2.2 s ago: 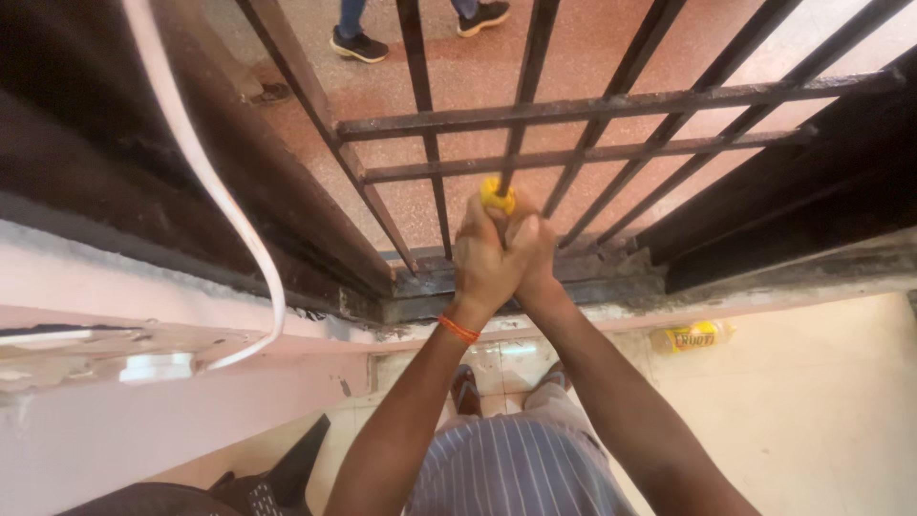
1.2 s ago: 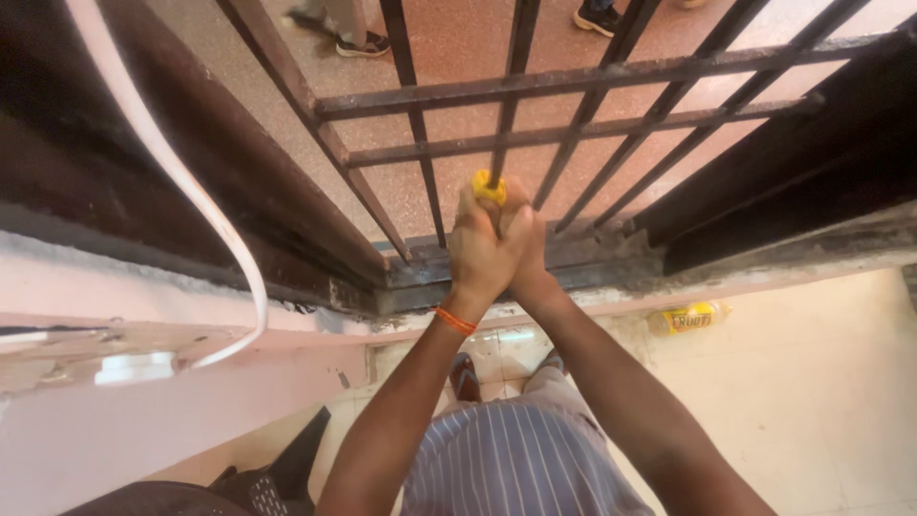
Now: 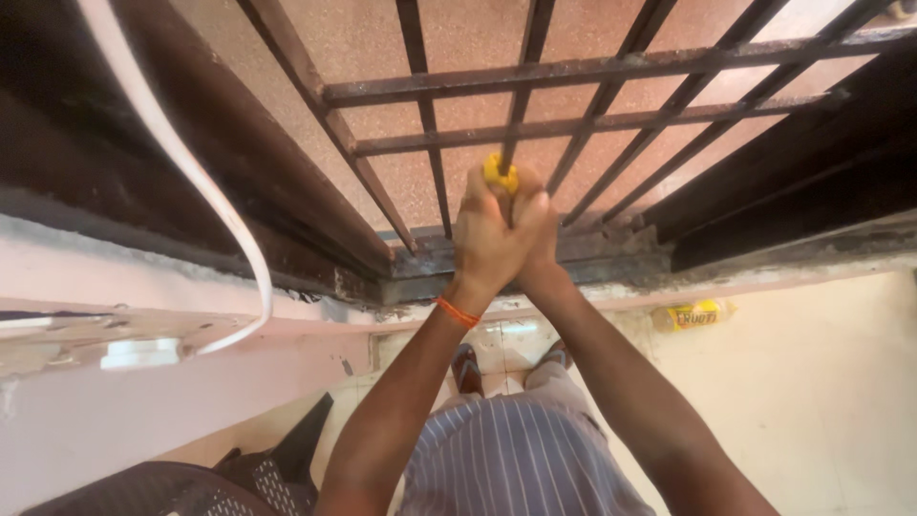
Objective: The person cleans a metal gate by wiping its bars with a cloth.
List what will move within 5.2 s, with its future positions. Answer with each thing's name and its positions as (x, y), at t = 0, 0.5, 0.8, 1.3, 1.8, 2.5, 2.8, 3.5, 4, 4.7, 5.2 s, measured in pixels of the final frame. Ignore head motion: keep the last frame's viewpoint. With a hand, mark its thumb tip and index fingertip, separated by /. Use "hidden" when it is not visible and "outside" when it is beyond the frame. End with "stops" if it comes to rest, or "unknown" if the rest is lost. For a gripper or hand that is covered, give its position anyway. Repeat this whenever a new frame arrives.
yellow cloth: (500, 172) (497, 202) (498, 195) (496, 197) (489, 209) (489, 219) (488, 215) (492, 226) (499, 256) (488, 235) (539, 242)
left hand: (540, 200)/(498, 173) (528, 222)/(494, 205) (531, 216)/(497, 196) (527, 217)/(491, 201) (523, 222)/(492, 207) (516, 230)/(485, 214) (528, 235)/(476, 199) (526, 240)/(488, 213) (534, 293)/(495, 253) (484, 268)/(483, 240) (507, 255)/(507, 242)
right hand: (494, 191)/(506, 183) (483, 219)/(495, 210) (482, 219)/(500, 204) (480, 218)/(494, 204) (476, 228)/(491, 212) (486, 231)/(489, 218) (491, 234)/(495, 207) (494, 244)/(496, 228) (498, 284)/(500, 268) (502, 245)/(497, 221) (563, 249)/(569, 230)

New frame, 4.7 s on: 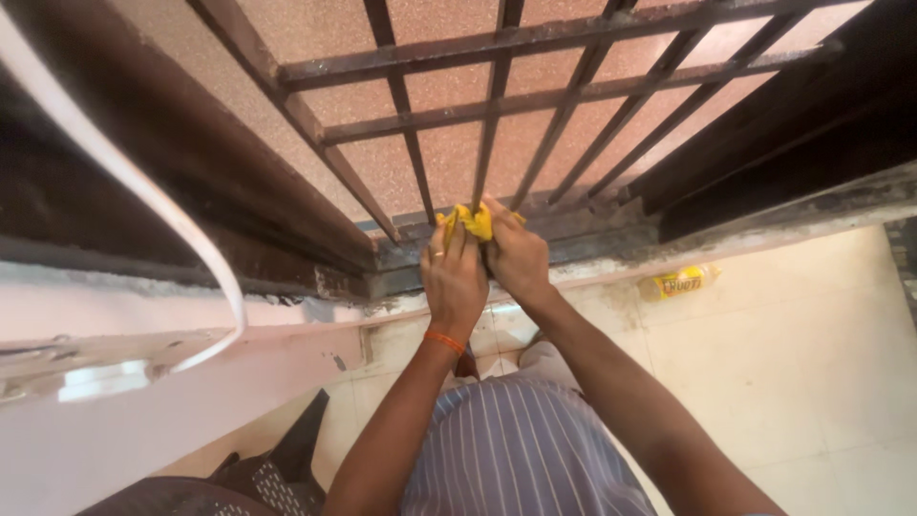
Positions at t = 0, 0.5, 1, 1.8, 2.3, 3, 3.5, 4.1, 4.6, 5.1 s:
yellow cloth: (474, 221) (526, 224) (533, 210) (563, 219) (559, 211) (546, 215) (538, 207) (526, 213) (530, 219) (525, 210)
left hand: (472, 254)/(469, 226) (494, 239)/(493, 226) (526, 219)/(523, 201) (547, 211)/(549, 194) (545, 206)/(535, 197) (530, 213)/(534, 194) (541, 210)/(526, 194) (525, 228)/(522, 208) (520, 224)/(515, 202) (521, 243)/(511, 205)
right hand: (489, 230)/(482, 205) (550, 229)/(555, 210) (548, 223)/(540, 198) (583, 237)/(578, 226) (576, 221)/(575, 192) (562, 229)/(558, 208) (552, 240)/(549, 202) (546, 249)/(546, 201) (550, 254)/(539, 204) (548, 248)/(546, 195)

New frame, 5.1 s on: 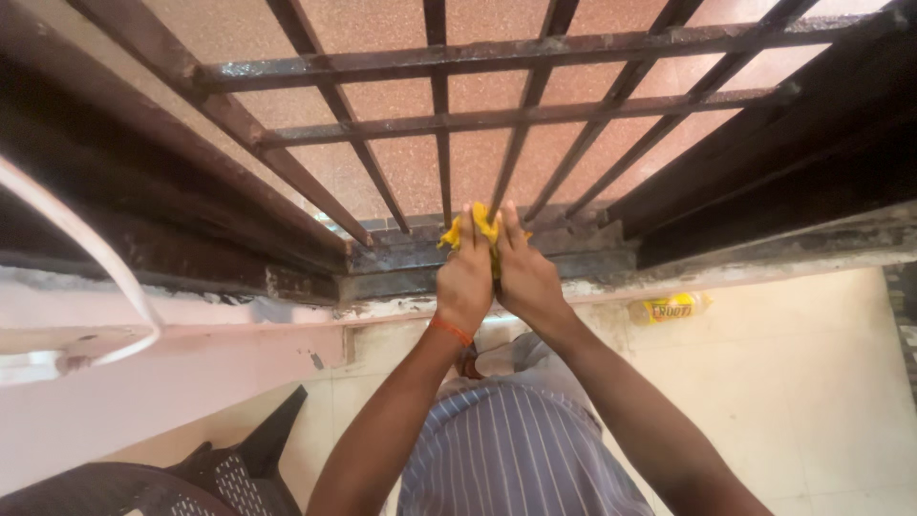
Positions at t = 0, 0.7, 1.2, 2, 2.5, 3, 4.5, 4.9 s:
yellow cloth: (483, 225) (478, 222) (481, 241) (486, 235) (489, 237) (484, 240) (480, 188) (483, 155)
left hand: (479, 258)/(472, 218) (480, 249)/(478, 207) (477, 279)/(480, 226) (482, 268)/(470, 214) (474, 266)/(472, 213) (476, 277)/(466, 221) (496, 208)/(483, 186) (509, 181)/(495, 157)
right hand: (501, 266)/(502, 213) (496, 251)/(494, 206) (501, 278)/(500, 223) (521, 279)/(495, 230) (521, 281)/(491, 242) (512, 292)/(484, 243) (502, 211)/(505, 203) (516, 181)/(516, 180)

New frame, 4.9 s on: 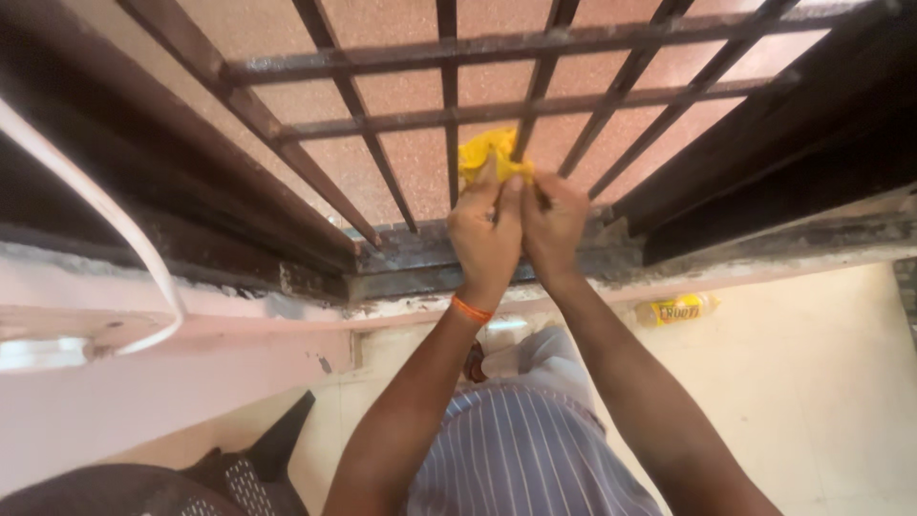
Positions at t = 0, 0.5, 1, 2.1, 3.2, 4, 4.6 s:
yellow cloth: (490, 153) (508, 103) (501, 131) (501, 112) (495, 144) (491, 154) (485, 172)
left hand: (516, 177)/(502, 155) (544, 137)/(536, 114) (534, 159)/(526, 128) (582, 171)/(515, 112) (527, 161)/(509, 127) (522, 178)/(502, 140) (511, 189)/(498, 163)
right hand: (523, 178)/(522, 178) (544, 135)/(538, 120) (530, 167)/(513, 157) (526, 144)/(525, 158) (520, 167)/(523, 142) (522, 181)/(526, 158) (507, 192)/(513, 180)

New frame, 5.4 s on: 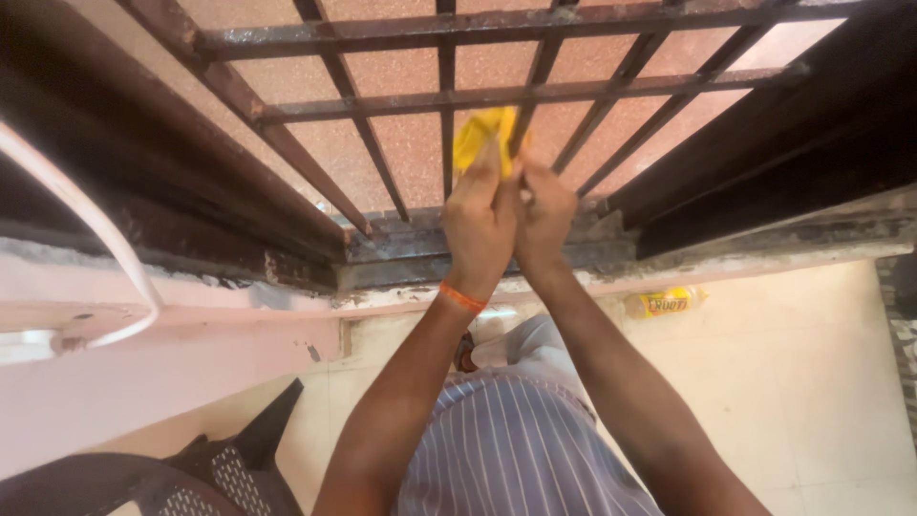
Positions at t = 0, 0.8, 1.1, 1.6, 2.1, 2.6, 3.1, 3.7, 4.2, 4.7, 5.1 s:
yellow cloth: (487, 139) (485, 154) (482, 173) (482, 165) (485, 159) (483, 189) (490, 207) (488, 205) (489, 214) (490, 205) (486, 206)
left hand: (512, 175)/(494, 136) (514, 181)/(500, 150) (506, 191)/(499, 171) (505, 190)/(492, 159) (506, 188)/(496, 160) (500, 203)/(500, 191) (484, 216)/(492, 207) (484, 220)/(490, 199) (489, 238)/(486, 203) (496, 229)/(488, 186) (481, 243)/(485, 205)
right hand: (510, 175)/(517, 154) (506, 185)/(508, 183) (498, 195)/(500, 194) (503, 191)/(505, 195) (514, 188)/(523, 160) (510, 207)/(515, 187) (508, 211)/(512, 197) (507, 221)/(501, 201) (517, 228)/(502, 204) (522, 238)/(526, 184) (518, 247)/(515, 198)

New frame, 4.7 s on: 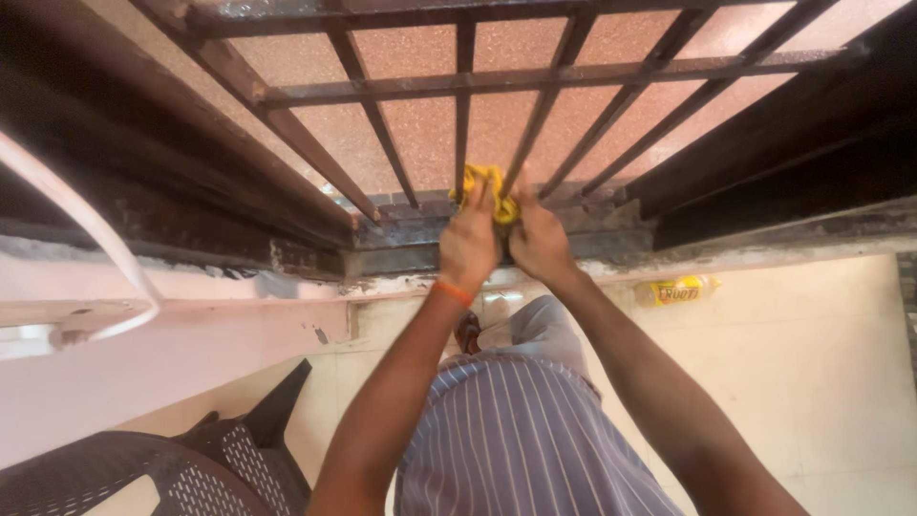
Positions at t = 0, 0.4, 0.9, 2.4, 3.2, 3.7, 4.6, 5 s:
yellow cloth: (489, 191) (485, 191) (476, 187) (499, 234) (534, 183) (532, 186) (536, 170) (543, 137)
left hand: (495, 215)/(487, 171) (479, 229)/(483, 191) (480, 211)/(481, 168) (484, 258)/(488, 232) (524, 208)/(532, 181) (534, 232)/(533, 175) (552, 222)/(540, 149) (562, 222)/(553, 132)
right hand: (521, 224)/(525, 169) (516, 233)/(514, 183) (509, 217)/(505, 172) (520, 249)/(532, 237) (547, 198)/(544, 183) (549, 198)/(548, 189) (552, 179)/(554, 170) (579, 154)/(576, 140)

